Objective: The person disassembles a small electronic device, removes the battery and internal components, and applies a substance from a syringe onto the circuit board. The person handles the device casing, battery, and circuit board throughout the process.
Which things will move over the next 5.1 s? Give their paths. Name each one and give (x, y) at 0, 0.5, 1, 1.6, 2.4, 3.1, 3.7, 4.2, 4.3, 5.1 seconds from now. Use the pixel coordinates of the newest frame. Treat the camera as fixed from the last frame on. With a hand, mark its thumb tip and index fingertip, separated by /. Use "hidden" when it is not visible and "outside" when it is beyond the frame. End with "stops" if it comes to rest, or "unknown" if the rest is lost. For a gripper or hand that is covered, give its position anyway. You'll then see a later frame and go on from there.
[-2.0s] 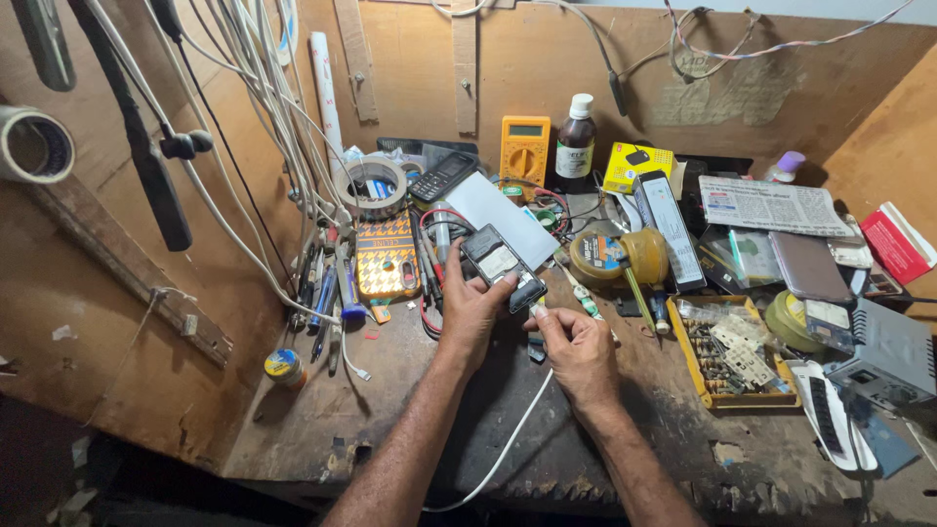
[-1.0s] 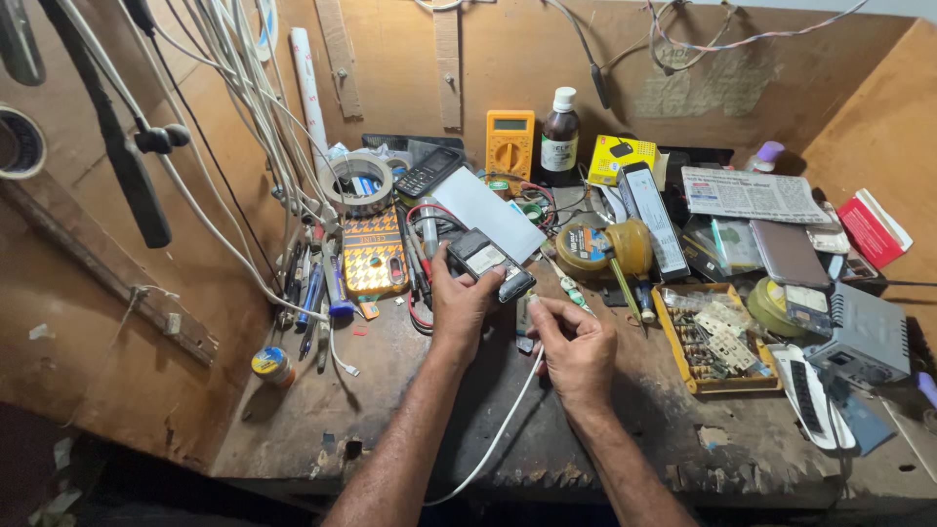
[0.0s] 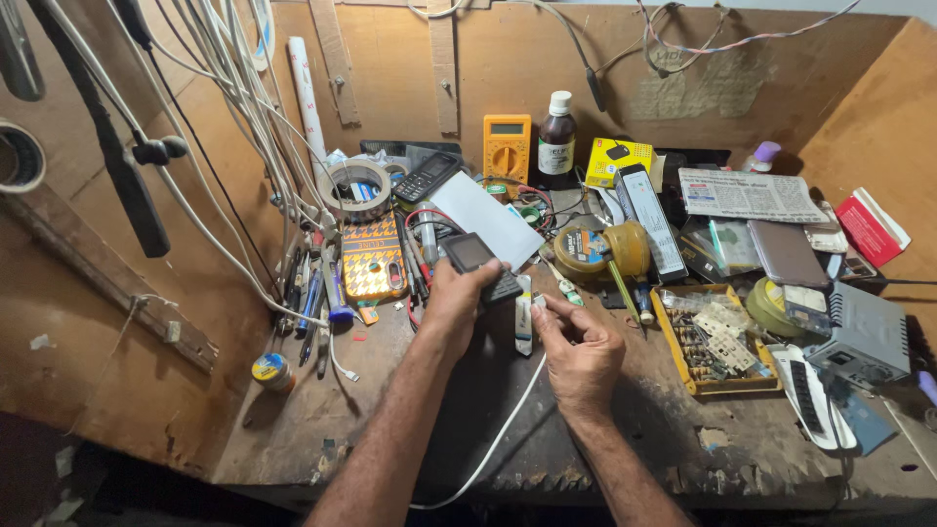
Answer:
left hand: (499, 260)/(496, 250) (503, 281)/(449, 255) (502, 280)/(449, 256) (499, 288)/(449, 246) (496, 294)/(445, 243) (496, 295)/(444, 239) (498, 297)/(448, 237) stops
right hand: (538, 309)/(546, 294) (533, 311)/(537, 300) (528, 311)/(531, 301) (521, 320)/(522, 311) (512, 323)/(524, 312) (513, 325)/(523, 321) stops

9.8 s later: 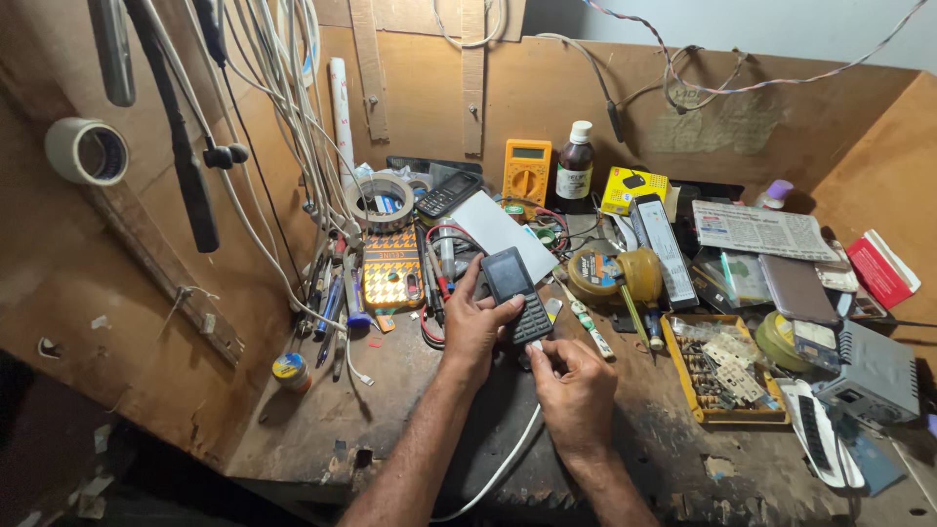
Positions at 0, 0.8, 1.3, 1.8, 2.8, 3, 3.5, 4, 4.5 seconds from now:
black keypad phone with open back: (517, 296) (461, 235) (465, 375) (428, 366) (481, 361) (481, 362) stops
white charging cable: (504, 464) (499, 467) (465, 496) (465, 496) (399, 429) (398, 424) (372, 437) (348, 456) (351, 472)
left hand: (521, 302)/(482, 255) (462, 234)/(463, 202) (449, 332)/(479, 344) (427, 323)/(438, 336) (349, 243)/(342, 234) (347, 255)/(349, 258) (338, 282)/(341, 281) (359, 319)/(354, 305) (341, 320)/(347, 284)
right hand: (531, 347)/(539, 348) (537, 342)/(543, 342) (500, 328)/(500, 326) (466, 329)/(450, 343) (496, 344)/(489, 340) (495, 344)/(489, 338) (495, 347)/(489, 343) (493, 349)/(487, 347) (490, 352)/(485, 351)

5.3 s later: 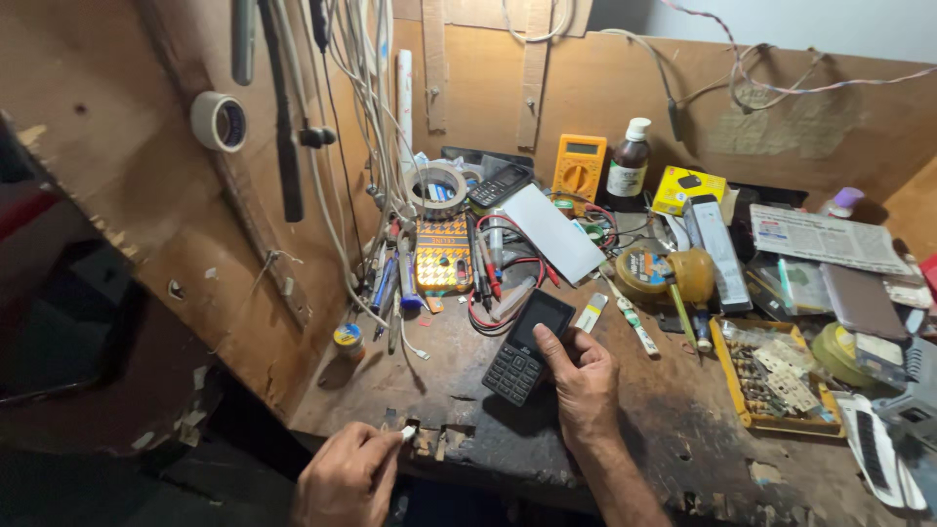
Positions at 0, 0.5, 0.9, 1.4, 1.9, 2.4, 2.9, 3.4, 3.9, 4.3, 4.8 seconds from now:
black keypad phone with open back: (527, 347) (529, 352) (566, 344) (603, 348) (545, 331) (543, 314) (586, 304) (586, 316) stops
flat metal blade tool with yellow label: (590, 315) (590, 315) (590, 315) (590, 315) (590, 315) (597, 293) (653, 311) (632, 305) (623, 297) (626, 303) (629, 309)
left hand: (398, 450)/(398, 433) (406, 440)/(430, 383) (413, 440)/(416, 388) (583, 366)/(551, 307) (552, 306)/(561, 306) (550, 291)/(544, 291) (586, 301)/(571, 268) (584, 313)/(569, 263) stops
right hand: (541, 332)/(536, 330) (542, 334)/(536, 334) (583, 328)/(577, 326) (621, 329)/(610, 326) (672, 316)/(657, 326) (580, 306)/(612, 308) (645, 322)/(652, 319) (623, 305)/(628, 297) (610, 301)/(615, 288) (605, 309)/(610, 302) (619, 311)/(621, 305)

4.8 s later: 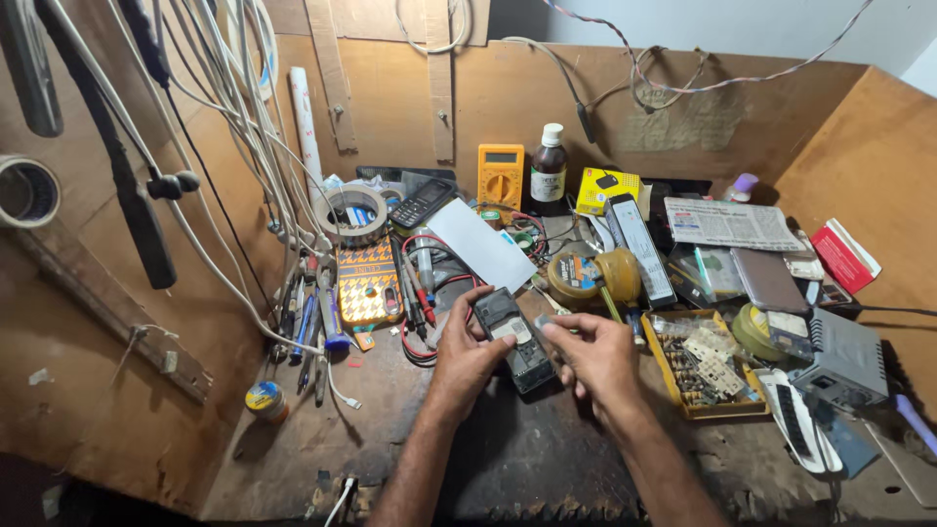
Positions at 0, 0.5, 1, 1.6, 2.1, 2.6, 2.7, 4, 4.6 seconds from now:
flat metal blade tool with yellow label: (553, 331) (561, 341) (544, 333) (538, 318) (528, 317) (531, 311) (532, 312) (544, 346) (547, 359)
left hand: (513, 339)/(492, 290) (502, 338)/(485, 289) (512, 340)/(489, 292) (508, 337)/(491, 293) (506, 336)/(490, 294) (504, 336)/(489, 293) (503, 335)/(488, 293) (498, 333)/(486, 299) (496, 330)/(484, 295)
right hand: (547, 330)/(549, 321) (555, 339)/(559, 331) (536, 333)/(543, 321) (527, 310)/(536, 294) (523, 308)/(527, 298) (527, 311)/(528, 310) (527, 313)/(528, 311) (541, 341)/(544, 333) (540, 341)/(538, 342)

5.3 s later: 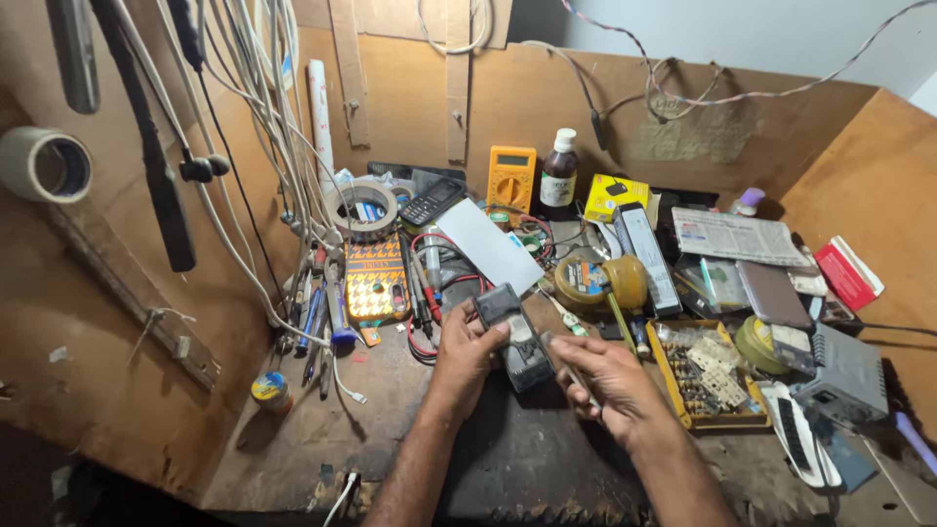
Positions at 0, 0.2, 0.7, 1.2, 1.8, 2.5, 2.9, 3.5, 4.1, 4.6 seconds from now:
black keypad phone with open back: (514, 335) (515, 339) (551, 336) (539, 345) (533, 351) (529, 350) (525, 350) (533, 356) stops
flat metal blade tool with yellow label: (571, 370) (596, 366) (635, 344) (597, 353) (568, 327) (551, 322) (560, 328) (572, 337) (561, 335) (559, 334)
left hand: (506, 325)/(497, 298) (513, 322)/(504, 297) (514, 301)/(527, 304) (495, 288)/(522, 284) (485, 285)/(518, 291) (481, 287)/(514, 295) stops
right hand: (561, 342)/(552, 343) (588, 323)/(586, 339) (593, 334)/(599, 343) (559, 356)/(566, 360) (558, 330)/(562, 318) (544, 318)/(545, 306) (542, 321)/(543, 310) (560, 334)/(562, 323) (551, 334)/(554, 321) (550, 332)/(553, 324)

